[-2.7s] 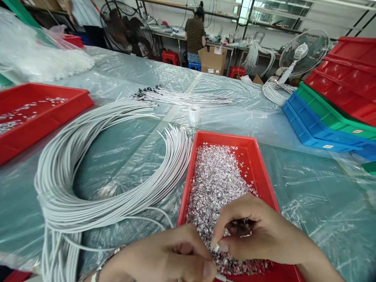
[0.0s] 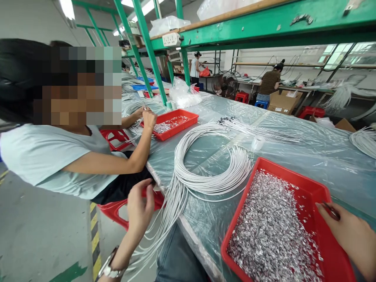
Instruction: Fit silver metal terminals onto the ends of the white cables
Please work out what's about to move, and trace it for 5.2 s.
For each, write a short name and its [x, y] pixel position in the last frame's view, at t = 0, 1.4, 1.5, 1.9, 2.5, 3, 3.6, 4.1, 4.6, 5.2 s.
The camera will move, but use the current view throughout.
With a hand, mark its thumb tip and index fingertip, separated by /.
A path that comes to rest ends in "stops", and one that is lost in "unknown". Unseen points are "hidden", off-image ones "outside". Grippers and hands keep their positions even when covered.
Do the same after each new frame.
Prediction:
small dark snips: [332, 211] [298, 204] [293, 205] [290, 209] [286, 209] [282, 210] [283, 207] [310, 235] [315, 246] [309, 235]
white cable: hidden [276, 197] [275, 196] [280, 206] [278, 208] [277, 212] [275, 213] [285, 221] [293, 236] [289, 235]
left hand: [156, 187]/[155, 181] [276, 199]/[279, 208] [275, 199]/[276, 211] [275, 206]/[281, 214] [274, 209]/[278, 217] [271, 215]/[280, 217] [265, 211]/[274, 217] [277, 222]/[285, 228] [282, 234]/[291, 239] [281, 229]/[289, 236]
right hand: [318, 206]/[319, 209] [304, 203]/[289, 200] [299, 206]/[286, 203] [290, 212]/[284, 209] [287, 213]/[276, 208] [286, 213]/[274, 210] [281, 208]/[274, 204] [294, 231]/[289, 224] [300, 246]/[305, 249] [290, 240]/[298, 241]

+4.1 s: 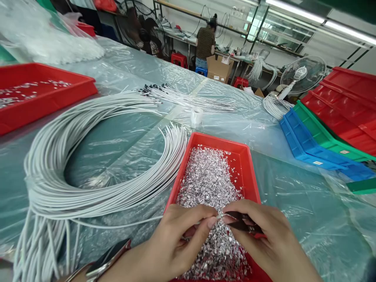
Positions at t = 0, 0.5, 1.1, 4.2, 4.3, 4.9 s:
small dark snips: [242, 223] [246, 228] [241, 219] [259, 170] [259, 170] [253, 170]
white cable: [219, 217] [227, 228] [223, 233] hidden hidden hidden
left hand: [211, 221]/[220, 225] [216, 234]/[226, 233] [214, 233]/[223, 234] unknown
right hand: [228, 223]/[222, 221] [234, 233]/[238, 239] [225, 236]/[232, 235] [253, 172]/[254, 167] [252, 171]/[253, 167] [247, 168]/[248, 164]

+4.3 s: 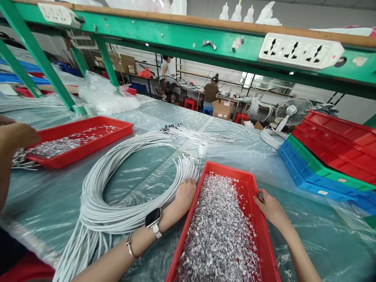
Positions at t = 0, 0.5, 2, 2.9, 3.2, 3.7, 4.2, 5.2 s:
small dark snips: [260, 197] [253, 196] [227, 214] [225, 214] [225, 215] [219, 205] [240, 219] [241, 217]
white cable: hidden [203, 174] [214, 212] [217, 217] [219, 219] [207, 213] [219, 219] [221, 223]
left hand: [199, 189]/[198, 183] [205, 176]/[207, 185] [217, 211]/[217, 223] [217, 220]/[219, 219] [215, 224]/[220, 220] [204, 212]/[208, 221] [213, 220]/[215, 227] [217, 220]/[218, 228]
right hand: [253, 198]/[254, 194] [247, 195]/[249, 191] [226, 217]/[218, 211] [224, 218]/[214, 211] [223, 221]/[214, 217] [220, 210]/[213, 212] [220, 220]/[221, 221] [221, 227]/[225, 226]

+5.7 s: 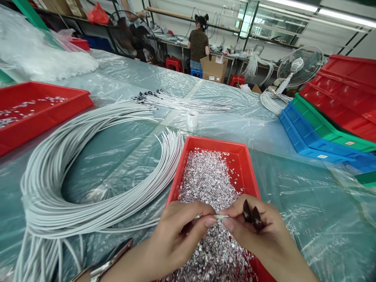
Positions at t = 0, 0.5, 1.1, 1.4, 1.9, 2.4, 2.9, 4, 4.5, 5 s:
small dark snips: [253, 215] [254, 216] [251, 213] [249, 210] [250, 208] [248, 207] [224, 211] [224, 219] [221, 229] [241, 215]
white cable: [219, 217] [220, 220] [218, 215] [217, 213] [219, 215] [218, 212] [209, 206] [212, 216] stops
left hand: [212, 215]/[215, 223] [211, 221]/[217, 224] [210, 215]/[212, 229] [209, 213]/[213, 221] [209, 221]/[215, 218] [208, 217]/[214, 217] [200, 206]/[208, 211] [203, 219]/[212, 215] unknown
right hand: [222, 220]/[224, 227] [222, 227]/[232, 233] [222, 219]/[223, 226] [221, 216]/[223, 222] [220, 219]/[228, 226] [220, 216]/[226, 219] [219, 222]/[208, 197] [221, 232]/[211, 204] [214, 241]/[203, 211] [215, 226]/[212, 216]

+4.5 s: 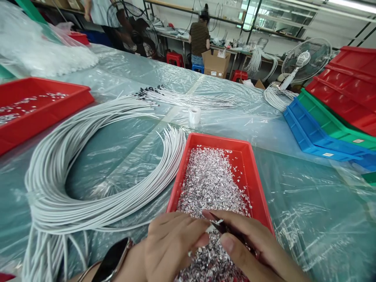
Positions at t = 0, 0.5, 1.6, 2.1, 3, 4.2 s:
small dark snips: [226, 229] [248, 215] [253, 215] [253, 216] [253, 208] [250, 199]
white cable: [216, 217] [216, 217] [222, 221] [221, 218] [222, 215] [220, 231]
right hand: [219, 241]/[208, 210] [221, 227]/[217, 216] [223, 229]/[230, 232] [225, 221]/[225, 227] [227, 216]/[231, 222] [230, 195]/[232, 206]

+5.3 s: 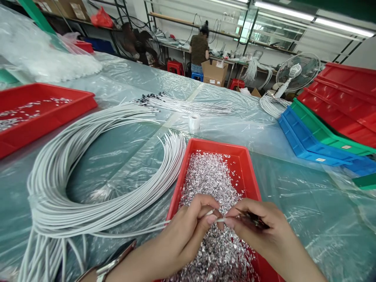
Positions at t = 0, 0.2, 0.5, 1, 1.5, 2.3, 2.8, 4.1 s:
small dark snips: [253, 219] [246, 235] [234, 201] [218, 208] [218, 212] [216, 221] [209, 206] [243, 217]
white cable: [220, 220] [215, 236] [214, 221] [216, 226] [218, 233] [223, 245] [205, 248] [220, 252]
white cable: [210, 212] [210, 209] [209, 205] [211, 207] [212, 212] [209, 222] [196, 223] [217, 228]
left hand: [208, 219]/[219, 213] [211, 212]/[212, 217] [208, 205]/[213, 219] [209, 209]/[210, 222] [209, 217]/[206, 225] [204, 228]/[208, 239] [190, 226]/[194, 229] [211, 228]/[212, 239]
right hand: [223, 220]/[228, 228] [224, 247]/[231, 254] [227, 209]/[222, 217] [218, 212]/[209, 209] [218, 220]/[211, 209] [214, 229]/[207, 219] [212, 213]/[206, 210] [217, 235]/[222, 233]

